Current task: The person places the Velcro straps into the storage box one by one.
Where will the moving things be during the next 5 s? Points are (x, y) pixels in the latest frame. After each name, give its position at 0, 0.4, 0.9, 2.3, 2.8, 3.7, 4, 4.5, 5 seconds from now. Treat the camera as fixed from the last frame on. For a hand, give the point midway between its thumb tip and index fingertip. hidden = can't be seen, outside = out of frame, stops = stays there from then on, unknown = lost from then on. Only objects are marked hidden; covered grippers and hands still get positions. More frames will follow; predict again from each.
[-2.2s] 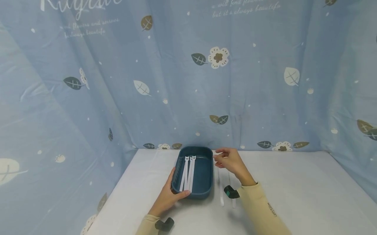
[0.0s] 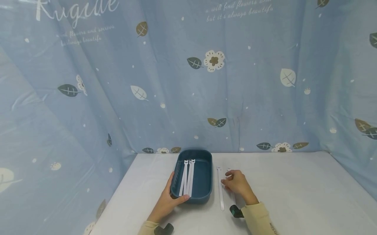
white Velcro strap: (220, 188) (220, 188) (220, 188) (222, 187) (221, 185) (222, 181) (222, 180) (222, 177) (218, 172)
right hand: (224, 181) (222, 182) (221, 183) (220, 183) (221, 181) (222, 177) (223, 176) (223, 173) (218, 168)

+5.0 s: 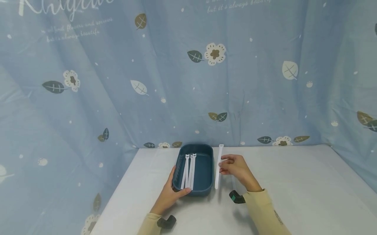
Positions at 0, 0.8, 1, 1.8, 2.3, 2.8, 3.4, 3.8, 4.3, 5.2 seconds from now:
white Velcro strap: (219, 166) (209, 161) (207, 160) (201, 161) (199, 163) (197, 165) (196, 166) (196, 166) (196, 167) (197, 171)
right hand: (219, 162) (210, 157) (207, 156) (202, 158) (199, 159) stops

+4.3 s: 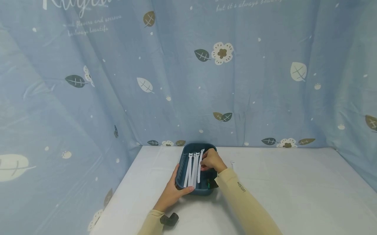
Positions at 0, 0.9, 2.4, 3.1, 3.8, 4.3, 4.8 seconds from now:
right hand: (200, 162) (200, 161) (223, 152) (232, 155) (237, 160) (239, 167) (240, 171)

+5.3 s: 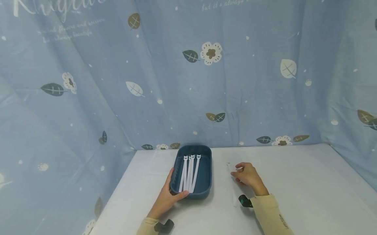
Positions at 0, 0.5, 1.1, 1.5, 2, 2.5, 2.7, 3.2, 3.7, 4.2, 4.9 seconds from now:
white Velcro strap: (232, 183) (232, 183) (232, 183) (233, 183) (235, 182) (236, 183) (235, 183) (232, 183) (228, 176) (225, 171) (216, 165)
right hand: (234, 173) (232, 175) (230, 177) (232, 177) (234, 176) (237, 177) (237, 177) (234, 175) (230, 171) (226, 165) (219, 159)

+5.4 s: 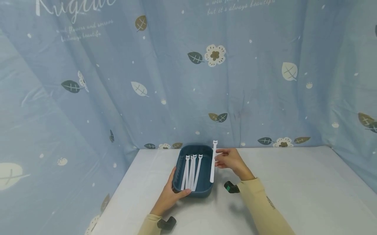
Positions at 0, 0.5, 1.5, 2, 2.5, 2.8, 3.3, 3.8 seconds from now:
white Velcro strap: (213, 161) (209, 162) (205, 165) (203, 167) (202, 168) (202, 168) (202, 169) (204, 173)
right hand: (215, 156) (210, 157) (206, 160) (204, 161) (203, 163) (203, 164) (204, 164) (202, 161)

